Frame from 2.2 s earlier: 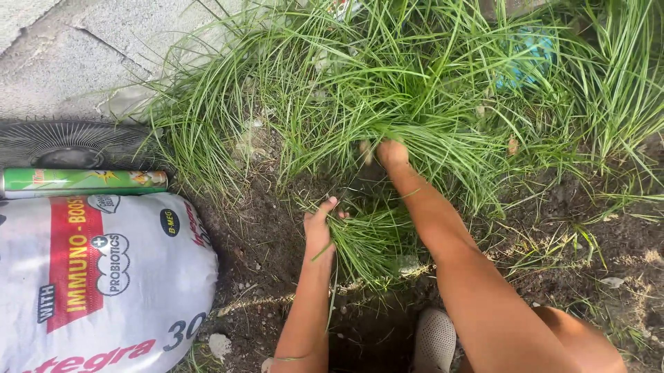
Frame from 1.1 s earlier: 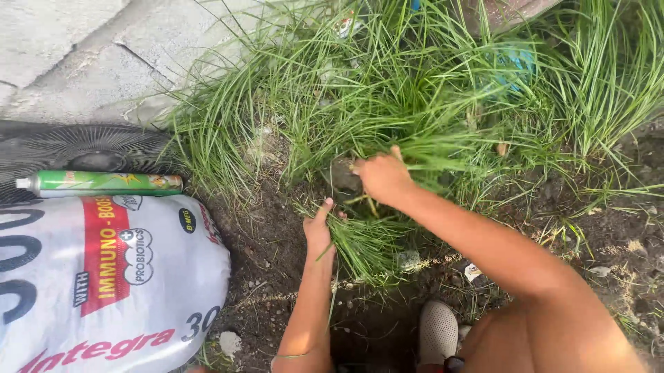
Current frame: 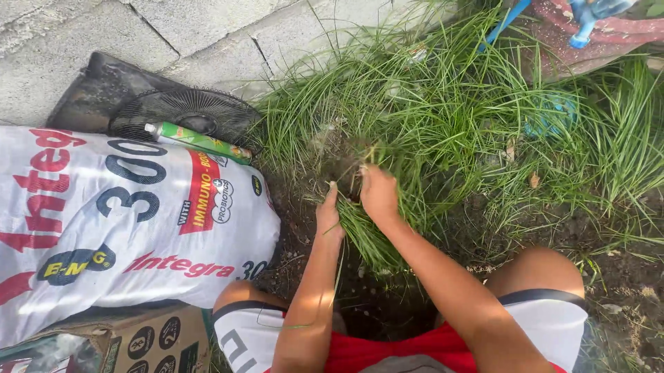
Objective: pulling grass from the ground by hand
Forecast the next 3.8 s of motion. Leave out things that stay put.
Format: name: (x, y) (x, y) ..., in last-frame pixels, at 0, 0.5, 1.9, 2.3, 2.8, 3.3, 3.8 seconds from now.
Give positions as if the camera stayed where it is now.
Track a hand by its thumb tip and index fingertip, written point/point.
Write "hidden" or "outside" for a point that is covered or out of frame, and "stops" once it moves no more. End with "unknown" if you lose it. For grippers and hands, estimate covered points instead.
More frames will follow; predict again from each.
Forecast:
bunch of green grass with roots: (361, 220) (349, 237) (307, 228) (323, 223) (321, 224) (341, 220) (326, 220)
left hand: (336, 186)/(339, 189) (320, 203)/(321, 202) (291, 206)/(278, 193) (304, 201)/(296, 194) (304, 207)/(298, 200) (325, 195)/(319, 190) (299, 187)/(297, 185)
right hand: (356, 178)/(355, 180) (333, 215)/(333, 199) (428, 173)/(428, 170) (359, 168)/(359, 163) (378, 154)/(380, 150) (371, 173)/(368, 167) (321, 197)/(319, 187)

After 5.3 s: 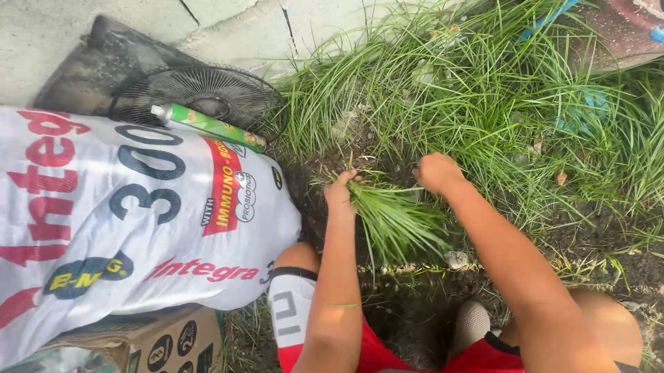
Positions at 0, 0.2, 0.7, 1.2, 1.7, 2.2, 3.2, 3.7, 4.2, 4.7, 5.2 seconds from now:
bunch of green grass with roots: (386, 209) (392, 202) (388, 232) (377, 248) (378, 242) (373, 237) (358, 211) (358, 216) (359, 219) (349, 216) (362, 209)
left hand: (351, 171)/(349, 170) (364, 161)/(351, 166) (354, 207)/(342, 209) (344, 225)/(332, 228) (347, 216)/(336, 221) (345, 215)/(343, 213) (314, 189)/(320, 189) (319, 196)/(324, 198) (322, 197)/(327, 202) (317, 195)/(323, 200) (313, 186)/(315, 189)
right hand: (417, 171)/(422, 172) (417, 160)/(417, 157) (345, 166)/(337, 160) (324, 177)/(322, 170) (344, 137)/(335, 117) (307, 164)/(295, 146) (326, 185)/(320, 182) (325, 116)/(319, 104) (309, 127)/(294, 123) (317, 115)/(315, 107) (331, 182)/(328, 177)

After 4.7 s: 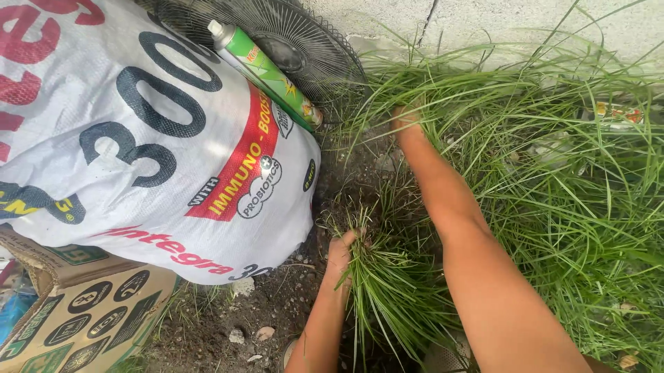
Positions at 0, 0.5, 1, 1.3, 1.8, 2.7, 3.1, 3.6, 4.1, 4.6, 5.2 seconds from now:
bunch of green grass with roots: (382, 275) (399, 272) (393, 272) (390, 274) (391, 278) (393, 275) (389, 282) (389, 280) (388, 273) (401, 269) (400, 269)
left hand: (360, 230)/(363, 238) (360, 216)/(358, 216) (353, 218)/(352, 212) (360, 231)/(346, 225) (367, 231)/(347, 229) (365, 236)/(351, 232) (364, 236)/(335, 243) (363, 236)/(345, 238) (363, 230)/(357, 226) (365, 209)/(358, 211) (377, 234)/(362, 227)
right hand: (396, 125)/(398, 116) (382, 223)/(380, 215) (362, 211)/(360, 197) (397, 138)/(389, 109) (428, 163)/(430, 161) (359, 169)/(356, 159) (366, 150)/(361, 128) (357, 147)/(348, 132) (367, 156)/(370, 154) (385, 238)/(374, 223) (374, 126)/(379, 115)

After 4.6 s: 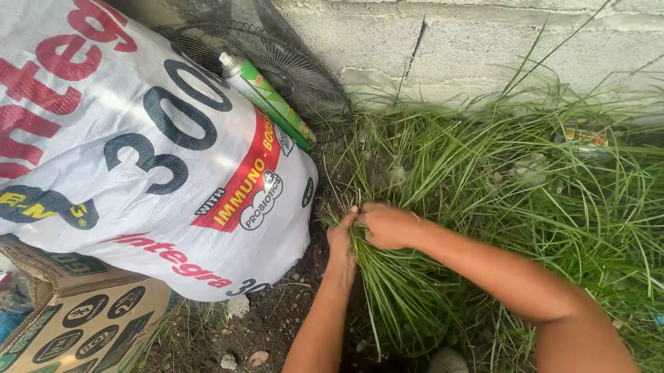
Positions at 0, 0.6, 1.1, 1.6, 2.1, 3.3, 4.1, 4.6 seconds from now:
left hand: (352, 209)/(347, 213) (364, 230)/(351, 228) (363, 235)/(358, 233) (361, 236)/(337, 244) (359, 238)/(342, 240) (355, 215)/(357, 220) (358, 232)/(356, 234) (356, 231)/(353, 234)
right hand: (371, 234)/(361, 221) (361, 138)/(365, 128) (370, 138)/(368, 137) (345, 159)/(352, 149) (348, 170)/(342, 163) (370, 244)/(362, 224) (390, 147)/(392, 146) (405, 138)/(409, 140)

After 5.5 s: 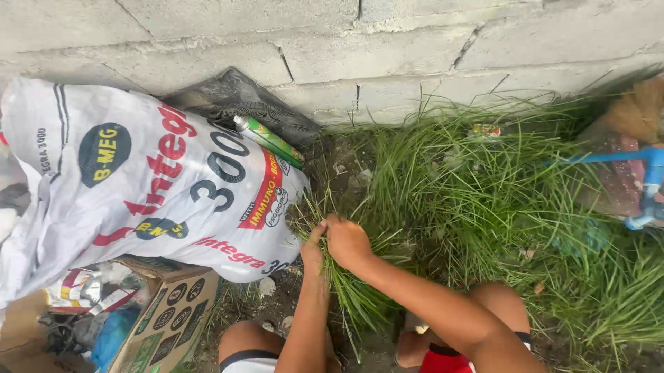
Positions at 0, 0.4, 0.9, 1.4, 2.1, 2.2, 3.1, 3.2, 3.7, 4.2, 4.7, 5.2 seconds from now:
left hand: (323, 225)/(324, 224) outside/(137, 360) unknown
right hand: (331, 229)/(332, 227) outside unknown

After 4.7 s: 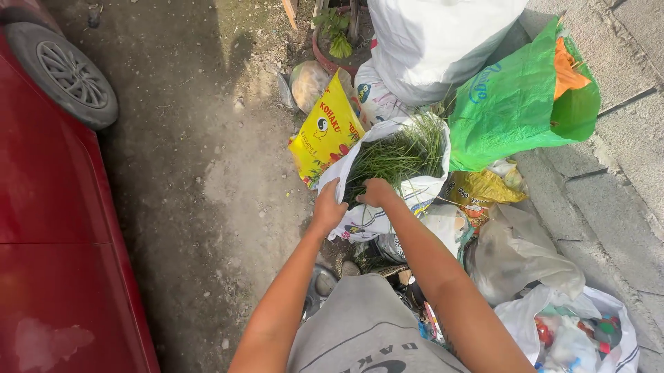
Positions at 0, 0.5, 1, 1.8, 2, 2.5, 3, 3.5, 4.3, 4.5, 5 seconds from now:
white B-MEG feed sack for weeds: (386, 184) (402, 198) (393, 200) (393, 200) (393, 200) (393, 200) (393, 200) (393, 200) hidden hidden hidden
left hand: (341, 203)/(336, 176) (350, 201)/(341, 180) (329, 244)/(323, 207) (418, 348)/(424, 303) outside/(467, 347) outside outside outside outside outside outside
right hand: (357, 200)/(365, 187) (376, 198)/(377, 193) (379, 233)/(375, 210) outside/(479, 372) outside outside outside outside outside outside outside

